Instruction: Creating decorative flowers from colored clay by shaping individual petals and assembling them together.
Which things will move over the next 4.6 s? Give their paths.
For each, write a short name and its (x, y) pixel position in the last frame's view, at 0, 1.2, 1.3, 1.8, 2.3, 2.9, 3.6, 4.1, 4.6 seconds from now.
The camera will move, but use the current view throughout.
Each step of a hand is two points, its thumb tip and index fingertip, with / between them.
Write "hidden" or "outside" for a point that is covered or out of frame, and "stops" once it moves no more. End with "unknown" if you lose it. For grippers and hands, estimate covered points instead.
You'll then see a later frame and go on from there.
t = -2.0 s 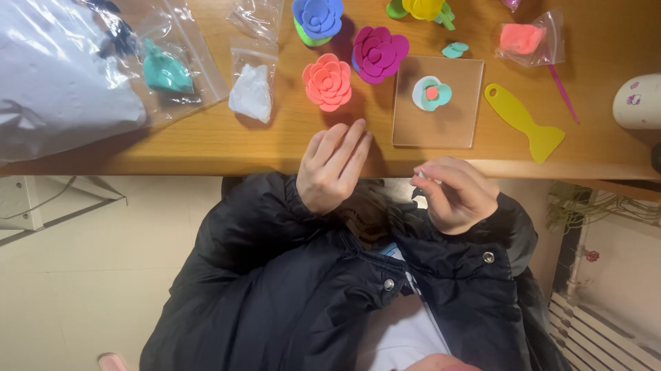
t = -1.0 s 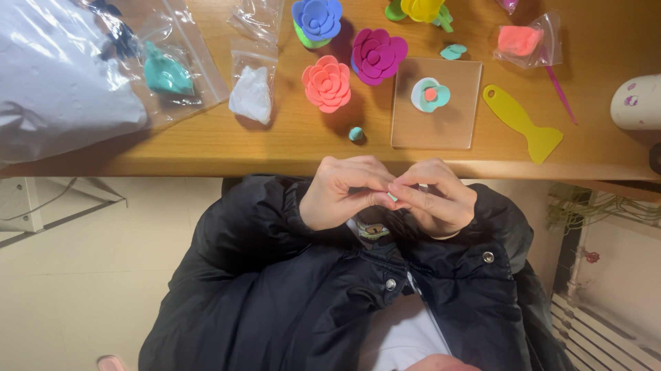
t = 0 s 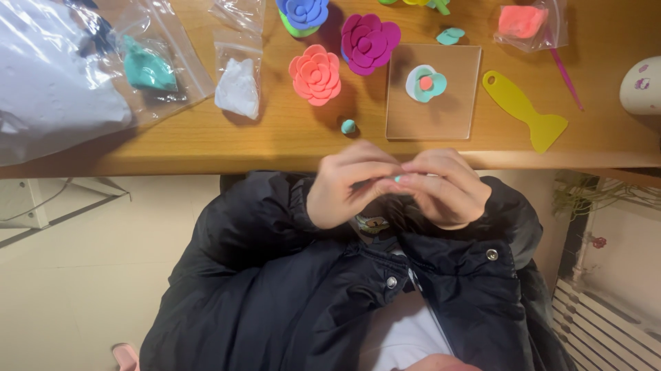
yellow plastic scraper: (526, 111) (526, 111) (526, 111) (526, 111) (526, 111) (526, 111) (526, 111) (509, 99) (542, 117)
small teal clay piece: (398, 178) (418, 161) (419, 160) (407, 165) (394, 192) (385, 198) (389, 181) (391, 169) (405, 138)
small teal clay piece: (348, 127) (372, 154) (362, 147) (355, 130) (349, 114) stops
left hand: (397, 186)/(398, 168) (366, 159)/(366, 151) (357, 149)/(357, 134) (354, 134)/(353, 101) (387, 192)/(402, 178) (378, 194)/(381, 174) (383, 196)/(393, 189) (395, 181)/(396, 158) (402, 147)/(410, 119)
right hand: (391, 183)/(404, 173) (420, 157)/(416, 156) (422, 152)/(426, 153) (407, 162)/(413, 157) (379, 210)/(401, 195) (379, 194)/(379, 182) (379, 192)/(389, 178) (497, 124)/(518, 88) (534, 139)/(545, 126)

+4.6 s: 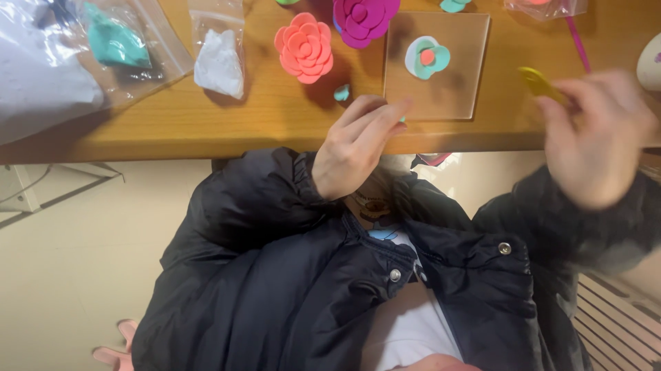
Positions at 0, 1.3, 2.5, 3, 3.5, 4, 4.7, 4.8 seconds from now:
yellow plastic scraper: (553, 95) (526, 142) (504, 159) (439, 152) (406, 134) (406, 132) stops
small teal clay piece: (402, 120) hidden hidden (401, 97) stops
left hand: (399, 130)/(407, 99) (393, 135)/(417, 105) (395, 117)/(405, 84) (358, 127)/(373, 118) (416, 171)/(415, 117) (421, 168)/(414, 108) (419, 166)/(414, 104) (420, 166)/(415, 103)
right hand: (541, 119)/(555, 104) (538, 148)/(565, 143) (497, 159)/(507, 152) (427, 167)/(432, 157) (408, 159)/(402, 136) (404, 154)/(404, 135) (402, 148)/(405, 133) (403, 147)/(404, 134)

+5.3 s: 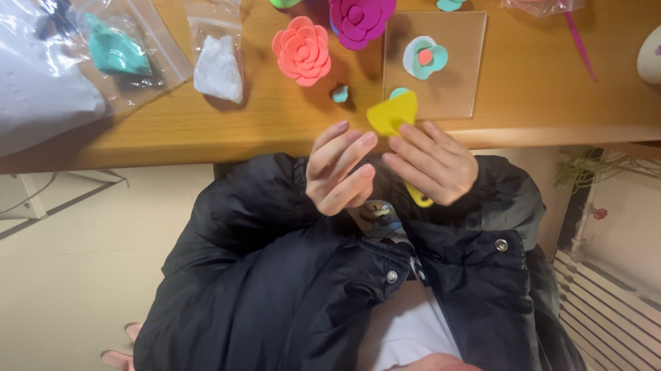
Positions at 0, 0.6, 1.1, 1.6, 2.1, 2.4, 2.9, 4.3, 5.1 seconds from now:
yellow plastic scraper: (404, 141) (479, 120) (481, 120) (473, 125) (508, 111) (495, 97) (495, 91) (482, 118) (482, 118)
small teal clay piece: (399, 93) (399, 93) (400, 104) (400, 112) (385, 137) (389, 125) (400, 93) (413, 50) (415, 50)
left hand: (369, 165)/(365, 162) (395, 140)/(396, 101) (398, 144)/(394, 102) (380, 138)/(398, 112) (370, 148)/(390, 135) (388, 139)/(391, 124) (400, 102)/(392, 65) (405, 72)/(403, 38) (406, 69)/(410, 42)
right hand: (407, 166)/(397, 152) (490, 104)/(486, 102) (492, 103)/(488, 100) (492, 114)/(487, 106) (502, 115)/(503, 107) (470, 120)/(489, 87) (462, 167)/(485, 74) (437, 53)/(426, 32) (436, 49)/(430, 35)

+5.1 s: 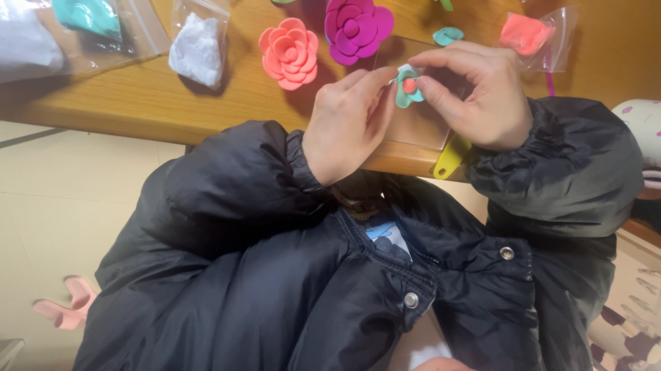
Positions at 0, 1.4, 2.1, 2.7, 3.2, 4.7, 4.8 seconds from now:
small teal clay piece: (319, 107) (319, 107) (321, 106) (368, 142) (365, 131) hidden (356, 157)
left hand: (390, 93)/(398, 68) (396, 88)/(403, 56) (347, 146)/(361, 116) (361, 151)/(364, 136) (357, 137)/(365, 120) (362, 177)/(366, 176) (357, 169)/(364, 168)
right hand: (422, 80)/(419, 64) (417, 72)/(416, 61) (522, 98)/(518, 83) (414, 167)/(407, 148) (410, 107)/(408, 83) (367, 178)/(379, 173) (411, 172)/(408, 178)

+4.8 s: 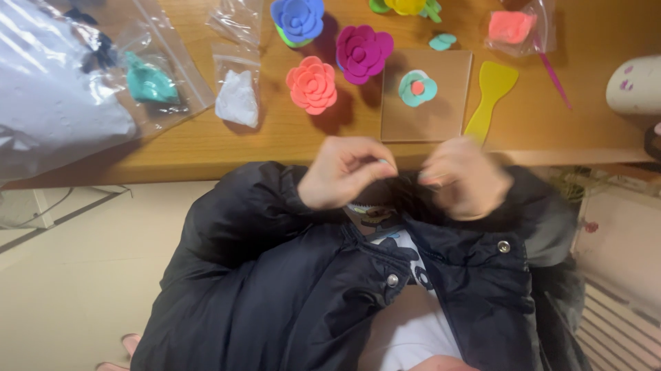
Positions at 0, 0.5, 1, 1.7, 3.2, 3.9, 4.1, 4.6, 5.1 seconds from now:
small teal clay piece: (383, 163) hidden hidden (394, 155) (395, 165) hidden hidden hidden hidden
left hand: (387, 171)/(393, 169) (378, 163)/(386, 153) (381, 168)/(383, 156) (394, 166)/(405, 153) (389, 172)/(400, 166) (388, 169)/(403, 161) (395, 178)/(409, 167) (396, 193)/(396, 183) (395, 171)/(404, 151)
right hand: (437, 162)/(436, 168) (434, 37)/(437, 27) (466, 39)/(466, 34) (394, 158)/(402, 154) (398, 172)/(400, 164) (406, 174)/(390, 154) (403, 181)/(400, 167) (402, 192)/(396, 179) (448, 127)/(440, 103)

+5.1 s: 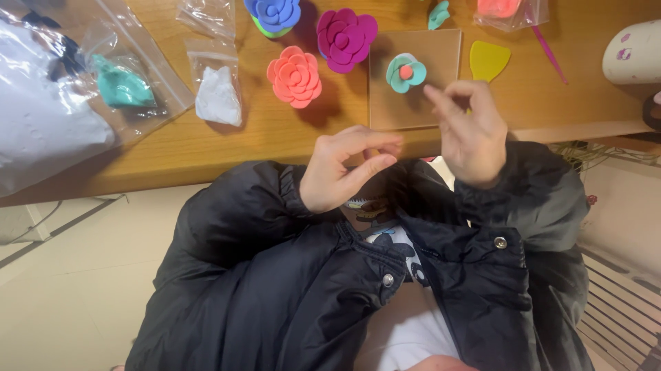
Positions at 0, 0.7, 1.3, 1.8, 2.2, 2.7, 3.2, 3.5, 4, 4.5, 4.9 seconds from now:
yellow plastic scraper: (485, 72) (495, 98) (495, 105) (452, 106) (453, 97) (454, 95) (494, 102) (497, 113) (481, 108) (463, 106) (454, 106)
left hand: (387, 160)/(395, 139) (388, 153)/(395, 143) (388, 156)/(394, 147) (387, 153)/(393, 144) (385, 146)/(392, 137) (398, 170)/(404, 148) stops
right hand: (440, 111)/(430, 86) (483, 115)/(509, 92) (494, 118)/(491, 103) (439, 124)/(439, 91) (440, 127)/(434, 90) (440, 126)/(434, 87) (490, 121)/(495, 85) (488, 118)/(493, 106) (474, 115)/(474, 106) (457, 110)/(461, 103) (445, 107)/(464, 108)

